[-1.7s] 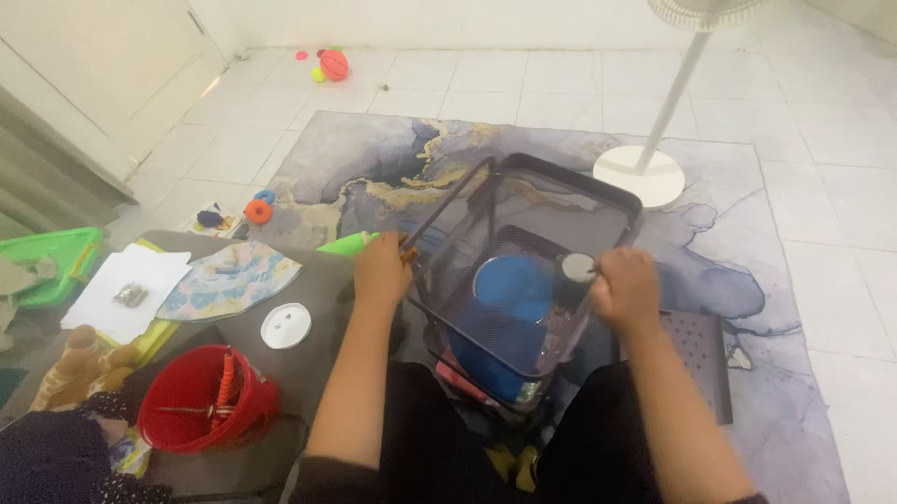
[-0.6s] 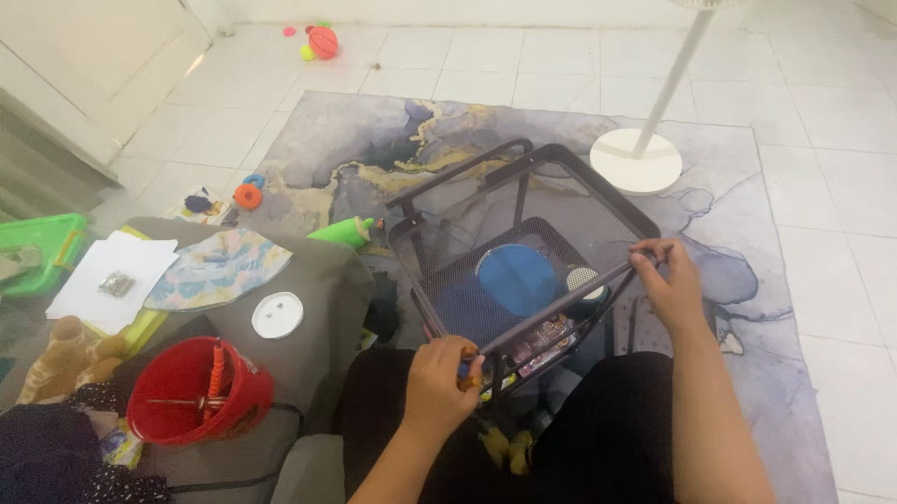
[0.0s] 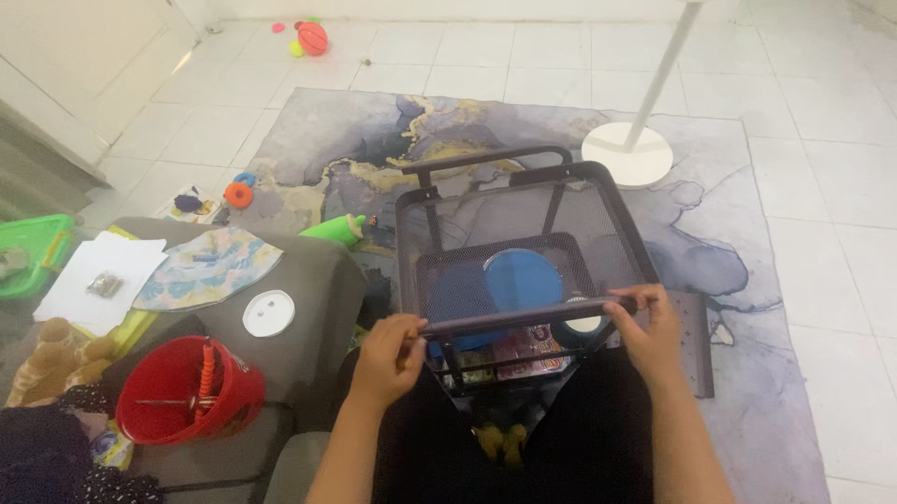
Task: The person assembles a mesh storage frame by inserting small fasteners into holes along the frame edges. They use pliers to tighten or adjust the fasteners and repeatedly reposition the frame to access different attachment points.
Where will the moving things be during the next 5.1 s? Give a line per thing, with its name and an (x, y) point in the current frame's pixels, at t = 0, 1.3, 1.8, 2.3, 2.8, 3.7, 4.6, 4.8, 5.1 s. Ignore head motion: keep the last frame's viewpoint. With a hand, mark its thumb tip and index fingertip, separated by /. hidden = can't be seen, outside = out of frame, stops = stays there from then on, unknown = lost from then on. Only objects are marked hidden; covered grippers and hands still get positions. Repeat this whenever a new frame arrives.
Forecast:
gray mesh storage cart: (516, 266) (526, 263) (524, 246) (521, 236) stops
orange-handled pliers: hidden (383, 200) (412, 177) (418, 368) (453, 394) (528, 408) (575, 381) (578, 371) (584, 316)
small metal hex key: hidden hidden (491, 302) (487, 354) (466, 364) stops
left hand: (418, 340)/(419, 323) (392, 200)/(387, 190) (416, 173)/(419, 164) (415, 330)/(425, 322) (447, 355)/(459, 360) (457, 321)/(464, 325) stops
right hand: (608, 306)/(626, 301) (475, 329)/(488, 336) (478, 302)/(475, 309) (488, 360)/(494, 352) (475, 380)/(484, 373) (531, 386)/(522, 390) (574, 359)/(562, 360) (576, 349)/(566, 351) (594, 288)/(578, 301)

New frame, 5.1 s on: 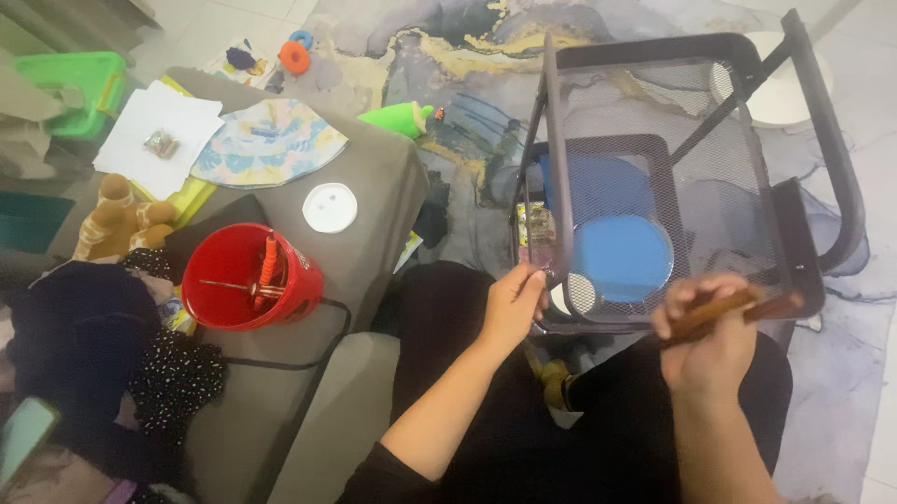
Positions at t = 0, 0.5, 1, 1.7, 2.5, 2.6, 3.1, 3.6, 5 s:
orange-handled pliers: (712, 316) (653, 256) (635, 252) (606, 256) (581, 259) (581, 260) (581, 264) (578, 261) (573, 263)
left hand: (542, 277)/(547, 287) (549, 274)/(555, 288) (531, 275)/(550, 287) (531, 281)/(535, 287) (535, 306)/(536, 282) (534, 305)/(535, 282) (524, 279)/(532, 267) (516, 263)/(529, 287) (535, 256)/(532, 247)
right hand: (735, 285)/(709, 297) (689, 226)/(676, 212) (661, 242)/(640, 227) (612, 271)/(642, 187) (588, 237)/(592, 222) (588, 238)/(591, 225) (588, 242)/(595, 226) (584, 244)/(593, 229) (571, 239)/(579, 224)

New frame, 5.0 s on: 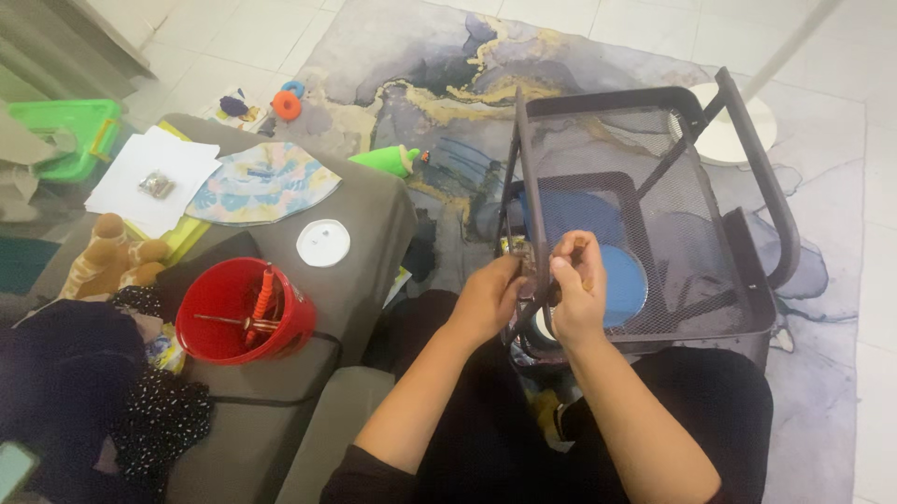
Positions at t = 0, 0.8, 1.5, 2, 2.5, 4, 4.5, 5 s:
orange-handled pliers: (558, 284) (558, 284) (555, 282) (554, 278) (552, 272) hidden (780, 397) (684, 410)
left hand: (523, 280)/(519, 271) (518, 271)/(519, 263) (523, 320)/(526, 307) (522, 286)/(519, 305) (525, 313)/(529, 319) (514, 299)/(516, 305) (509, 297)/(510, 307) (518, 300)/(518, 303)
right hand: (555, 261)/(562, 248) (551, 264)/(561, 248) (546, 264)/(555, 249) (547, 263)/(558, 243) (541, 259)/(553, 242) (695, 329)/(717, 301) (813, 394)/(823, 388) (691, 402)/(698, 396)

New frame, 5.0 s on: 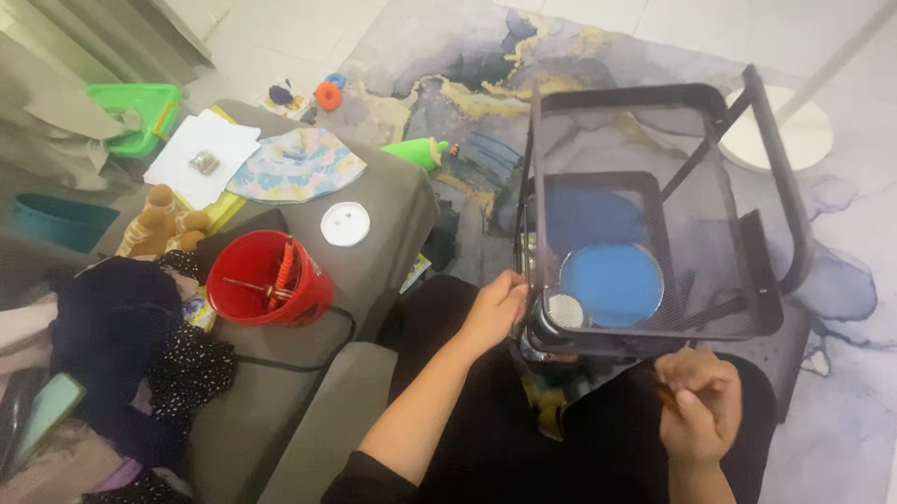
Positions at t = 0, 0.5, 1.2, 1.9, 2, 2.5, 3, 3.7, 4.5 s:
gray mesh storage cart: (639, 224) (651, 224) (635, 231) (596, 240) (596, 238) (608, 236) stops
orange-handled pliers: (671, 399) (568, 357) hidden hidden hidden (726, 358) (655, 323) (691, 331) (687, 293)
small metal hex key: hidden hidden hidden hidden hidden hidden hidden (738, 335) (727, 378)
left hand: (523, 286)/(523, 290) (528, 292)/(535, 307) (575, 371)/(563, 339) (550, 344)/(530, 340) (545, 344)/(527, 339) (707, 370)/(703, 305) (670, 307)/(673, 343) (713, 327)/(726, 346) (683, 323)/(703, 278)
right hand: (679, 393)/(687, 387) (556, 354)/(569, 340) (644, 352)/(652, 342) (612, 387)/(614, 376) (611, 386)/(612, 380) (790, 336)/(747, 326) (726, 332)/(701, 295) (775, 349)/(776, 338) (756, 373)/(740, 369)

